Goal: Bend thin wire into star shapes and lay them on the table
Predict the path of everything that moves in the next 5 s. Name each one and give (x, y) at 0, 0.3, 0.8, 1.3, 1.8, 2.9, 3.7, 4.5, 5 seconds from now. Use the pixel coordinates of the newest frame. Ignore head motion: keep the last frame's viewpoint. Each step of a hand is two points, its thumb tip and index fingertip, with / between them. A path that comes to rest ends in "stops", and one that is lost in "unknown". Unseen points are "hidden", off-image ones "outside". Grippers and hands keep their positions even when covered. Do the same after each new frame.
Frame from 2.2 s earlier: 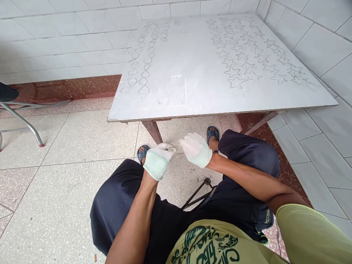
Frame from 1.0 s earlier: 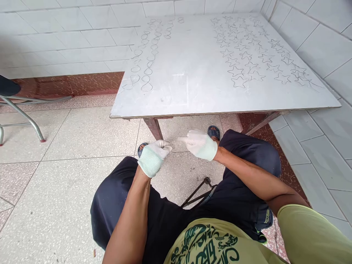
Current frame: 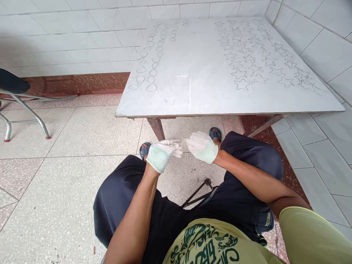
left hand: (182, 142)/(181, 142) (181, 140)/(179, 142) (179, 141)/(176, 142) (180, 141)/(177, 144) (180, 142)/(174, 147) (175, 136)/(176, 141) unknown
right hand: (187, 143)/(184, 144) (188, 141)/(185, 144) (186, 140)/(185, 144) (185, 140)/(186, 148) (184, 143)/(184, 148) (187, 142)/(191, 147) (186, 155)/(189, 156) (188, 148)/(191, 150) (191, 147)/(193, 150)

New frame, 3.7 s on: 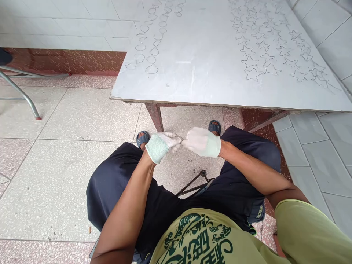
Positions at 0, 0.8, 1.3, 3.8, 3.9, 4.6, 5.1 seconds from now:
right hand: (184, 146)/(187, 148) (187, 139)/(190, 142) (190, 138)/(192, 142) (190, 136)/(192, 138) (190, 136)/(193, 138) (190, 136)/(193, 139) (189, 132)/(192, 136)

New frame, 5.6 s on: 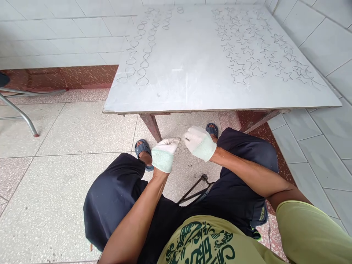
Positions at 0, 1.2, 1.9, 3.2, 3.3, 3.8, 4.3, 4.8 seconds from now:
thin wire piece: (180, 139) (179, 136) (177, 139) (174, 134) (174, 134) (172, 139) (168, 138) (162, 136)
left hand: (179, 139)/(179, 141) (179, 134)/(178, 136) (178, 137)/(178, 143) (172, 134)/(173, 137) (172, 133)/(173, 136) (176, 138)/(174, 141) (170, 137)/(169, 140) (164, 134)/(163, 137)
right hand: (184, 137)/(186, 142) (184, 133)/(186, 139) (182, 141)/(183, 141) (180, 134)/(176, 130) (181, 132)/(178, 125) (182, 128)/(179, 126) (176, 145)/(180, 150) (178, 131)/(183, 136)

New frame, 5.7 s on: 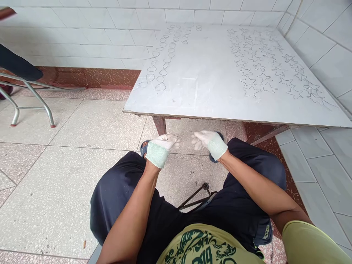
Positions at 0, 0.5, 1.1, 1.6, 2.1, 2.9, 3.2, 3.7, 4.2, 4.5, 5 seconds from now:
thin wire piece: (174, 138) (174, 140) (179, 141) stops
left hand: (179, 137)/(177, 138) (177, 137)/(175, 137) (181, 137)/(178, 139) (185, 140)/(180, 143) (183, 141)/(179, 145) (182, 140)/(177, 144) (185, 141)/(182, 140) (185, 141)/(183, 139) (185, 140)/(182, 141) (184, 141)/(182, 144) (183, 139)/(179, 142)
right hand: (192, 132)/(193, 137) (181, 149)/(185, 145) (186, 143)/(184, 146) (189, 142)/(187, 149) (187, 144)/(183, 150) (191, 143)/(192, 152) (189, 142)/(191, 150) (189, 142)/(189, 149) (186, 141)/(189, 147) (186, 143)/(189, 149) (186, 141)/(187, 146)

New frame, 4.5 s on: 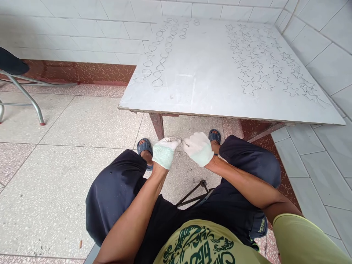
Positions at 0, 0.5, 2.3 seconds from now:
left hand: (182, 139)/(180, 142) (181, 137)/(177, 140) (179, 147)/(178, 146)
right hand: (184, 140)/(187, 147) (184, 139)/(185, 144) (188, 148)/(188, 152)

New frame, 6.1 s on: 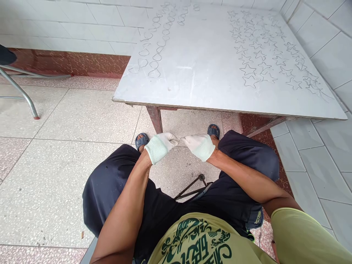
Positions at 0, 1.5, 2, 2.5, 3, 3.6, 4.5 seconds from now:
thin wire piece: (178, 139) (183, 141) (180, 142) (180, 138) (173, 134) (177, 136) (180, 137)
right hand: (184, 140)/(189, 144) (184, 138)/(186, 140) (180, 136)/(181, 133) (182, 132)/(187, 138) (192, 121)/(188, 129) (181, 136)/(179, 139) (183, 133)/(186, 141)

